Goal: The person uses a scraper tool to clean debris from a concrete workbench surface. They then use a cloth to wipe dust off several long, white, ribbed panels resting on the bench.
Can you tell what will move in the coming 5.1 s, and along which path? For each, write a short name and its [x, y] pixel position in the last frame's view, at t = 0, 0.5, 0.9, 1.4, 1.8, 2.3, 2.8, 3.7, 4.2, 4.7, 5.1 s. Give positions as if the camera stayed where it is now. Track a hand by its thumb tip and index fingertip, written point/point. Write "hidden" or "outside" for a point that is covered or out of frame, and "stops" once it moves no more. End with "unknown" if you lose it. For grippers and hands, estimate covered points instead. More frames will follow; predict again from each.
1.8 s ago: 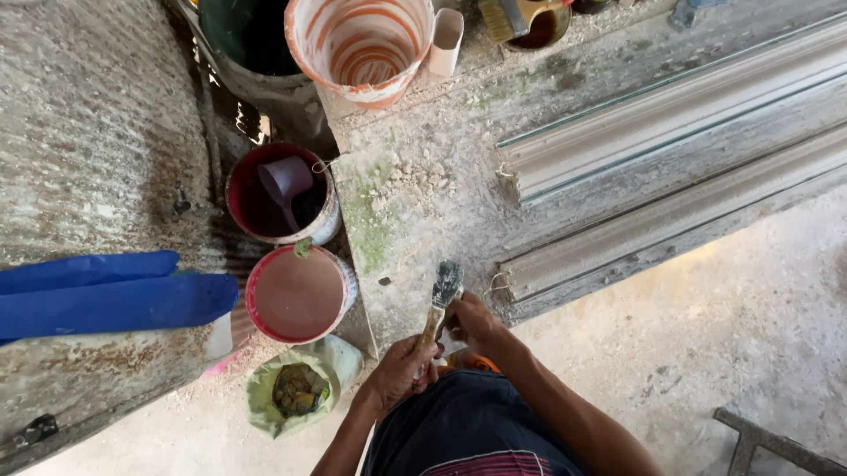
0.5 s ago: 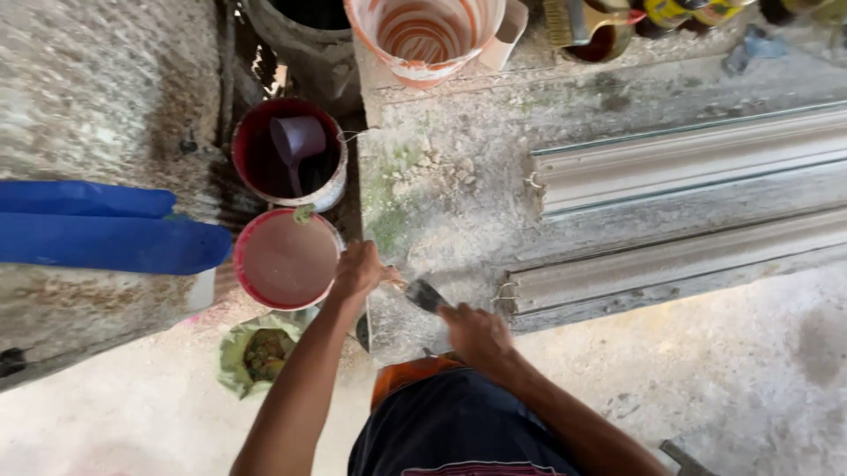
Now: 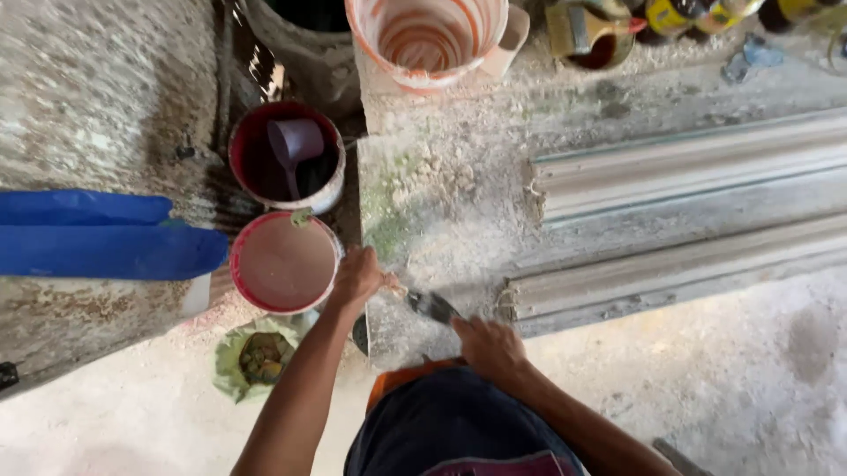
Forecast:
scraper with worn red-orange wooden handle: [396, 287] [393, 289] [390, 319] [437, 335] [435, 331] [436, 339] [433, 344] [435, 338] [437, 346] [435, 337] [376, 309]
scraper with dark blade and pale handle: [458, 323] [456, 328] [460, 323] [446, 359] [454, 345] [455, 350] [444, 329] [442, 357] [453, 337] [451, 354] [446, 339]
left hand: [394, 280]/[368, 259] [390, 279]/[361, 256] [384, 328]/[358, 331] [438, 349]/[433, 375] [441, 349]/[438, 386] [441, 355]/[439, 386] [437, 357]/[438, 392] [437, 352]/[437, 387] [439, 358]/[434, 393] [439, 363]/[435, 393] [363, 322]/[351, 318]
right hand: [467, 338]/[455, 319] [461, 344]/[456, 325] [461, 345]/[459, 320] [436, 387]/[441, 359] [444, 361]/[453, 333] [442, 369]/[451, 348] [439, 345]/[444, 326] [433, 389]/[439, 365] [447, 345]/[453, 321] [437, 382]/[442, 370] [453, 364]/[443, 342]

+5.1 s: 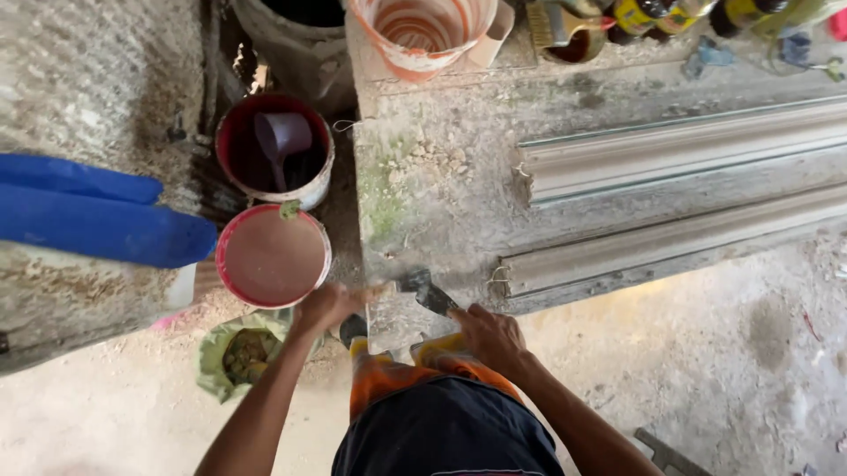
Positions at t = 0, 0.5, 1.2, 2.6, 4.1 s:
scraper with worn red-orange wooden handle: [380, 290] [375, 258] [398, 287] [407, 293] [378, 293]
scraper with dark blade and pale handle: [453, 311] [428, 277] [440, 293] [435, 288] [443, 301]
left hand: [368, 301]/[354, 300] [367, 265]/[339, 262] [385, 293]/[368, 310] [402, 301]/[394, 322] [364, 284]/[336, 292]
right hand: [460, 334]/[450, 313] [437, 300]/[426, 282] [444, 305]/[444, 288] [442, 288]/[451, 296] [447, 317]/[436, 296]

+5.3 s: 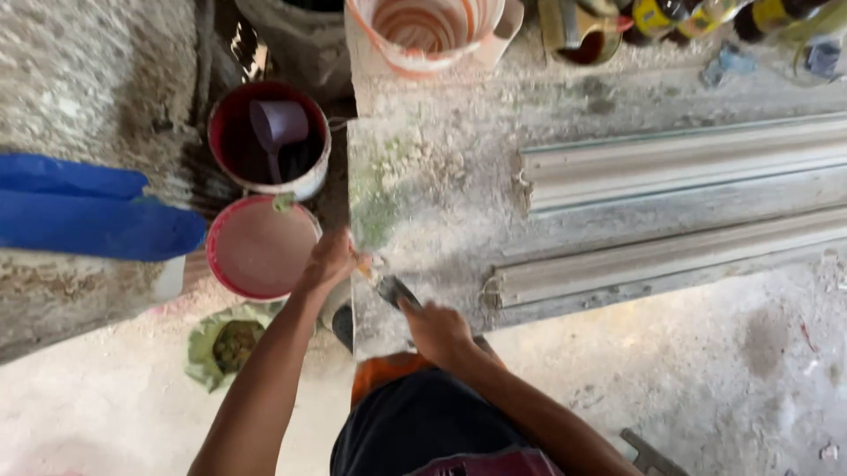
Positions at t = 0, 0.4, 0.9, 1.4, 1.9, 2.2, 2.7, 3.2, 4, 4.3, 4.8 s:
scraper with worn red-orange wooden handle: [371, 274] [373, 278] [372, 277] [374, 281] [374, 279] [374, 282] [372, 282] [398, 323] [407, 323] [412, 329] [411, 322]
scraper with dark blade and pale handle: [410, 307] [412, 317] [411, 318] [422, 331] [424, 321] [428, 321] [429, 320] [417, 317] [419, 329] [419, 325] [422, 301]
left hand: [369, 258]/[349, 249] [370, 264]/[351, 246] [371, 264]/[351, 249] [369, 266]/[349, 248] [369, 266]/[348, 249] [369, 266]/[348, 248] [367, 267]/[344, 254] [401, 342]/[406, 367] [415, 348]/[417, 358] [417, 351]/[421, 370] [416, 346]/[421, 373]
right hand: [424, 338]/[412, 309] [417, 333]/[403, 301] [417, 350]/[408, 319] [420, 353]/[418, 320] [423, 336]/[416, 300] [425, 342]/[419, 303] [429, 346]/[427, 315] [411, 330]/[412, 307] [408, 322]/[414, 303] [408, 335]/[417, 311] [406, 330]/[418, 315]

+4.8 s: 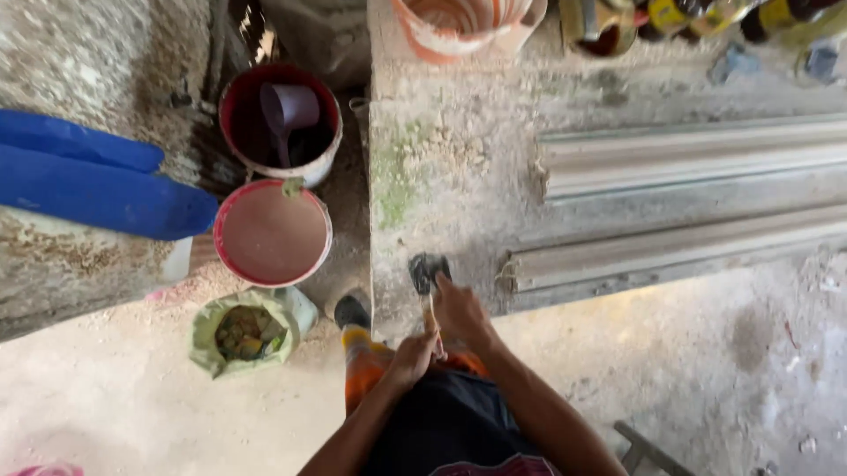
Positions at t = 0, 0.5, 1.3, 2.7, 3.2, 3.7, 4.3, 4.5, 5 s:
scraper with worn red-orange wooden handle: [427, 309] [425, 316] hidden [425, 315] [432, 339] [426, 315] [407, 314] [375, 312] [378, 262]
scraper with dark blade and pale handle: [445, 286] [436, 320] [418, 290] [435, 317] [431, 294] [433, 317] [429, 265] [444, 288] [437, 297]
left hand: [433, 333]/[436, 360] [432, 346]/[434, 361] [431, 357]/[436, 371] [431, 349]/[433, 356] [431, 346]/[435, 369] [431, 346]/[431, 360] [403, 352]/[399, 363] [361, 325]/[368, 322] [371, 250]/[339, 238]
right hand: [429, 313]/[440, 300] [420, 277]/[427, 258] [414, 330]/[419, 308] [425, 314]/[433, 303] [423, 314]/[431, 292] [422, 313]/[429, 296] [422, 279]/[423, 260] [447, 303]/[439, 281] [445, 311]/[426, 285]

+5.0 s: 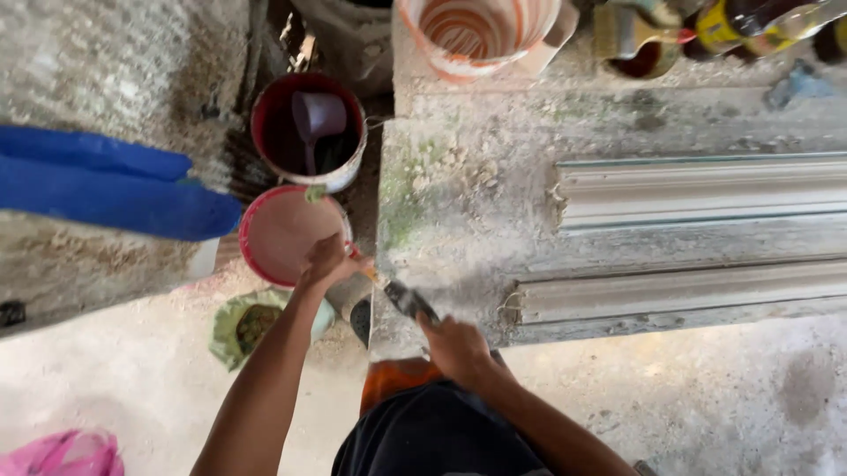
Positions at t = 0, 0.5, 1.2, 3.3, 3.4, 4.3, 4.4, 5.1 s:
scraper with worn red-orange wooden handle: [377, 278] [374, 280] [378, 298] [708, 85] stops
scraper with dark blade and pale handle: [430, 321] [412, 318] [432, 311] [718, 105] [711, 129] [587, 349] [585, 352] [771, 330]
left hand: [371, 266]/[342, 251] [371, 267]/[338, 252] [362, 276]/[342, 277] unknown
right hand: [436, 337]/[420, 308] [421, 341]/[410, 315] [419, 331]/[429, 298] [721, 95]/[702, 107] [725, 120]/[708, 129] [593, 361]/[595, 353] [591, 364]/[589, 355] [774, 333]/[774, 330]

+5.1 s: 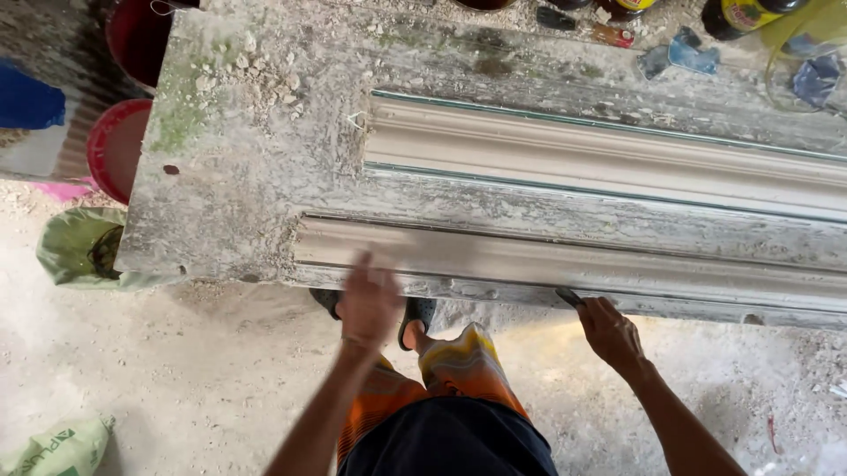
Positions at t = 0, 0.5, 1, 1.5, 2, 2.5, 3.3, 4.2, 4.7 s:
scraper with dark blade and pale handle: [581, 305] [564, 297] [335, 271] [491, 309] [280, 299] [330, 276] [363, 292] [480, 295] [523, 299]
left hand: [391, 287]/[388, 274] [403, 322]/[405, 294] [283, 308]/[267, 290] [280, 290]/[264, 253] [248, 285]/[260, 266] [256, 281]/[258, 261] [282, 253]/[276, 222] [323, 276]/[350, 233] unknown
right hand: [582, 309]/[585, 307] [562, 303]/[567, 300] [339, 284]/[345, 277] [486, 327]/[473, 301] [286, 310]/[288, 293] [326, 279]/[332, 286] [361, 298]/[365, 296] [484, 289]/[488, 285] [535, 296]/[537, 296]

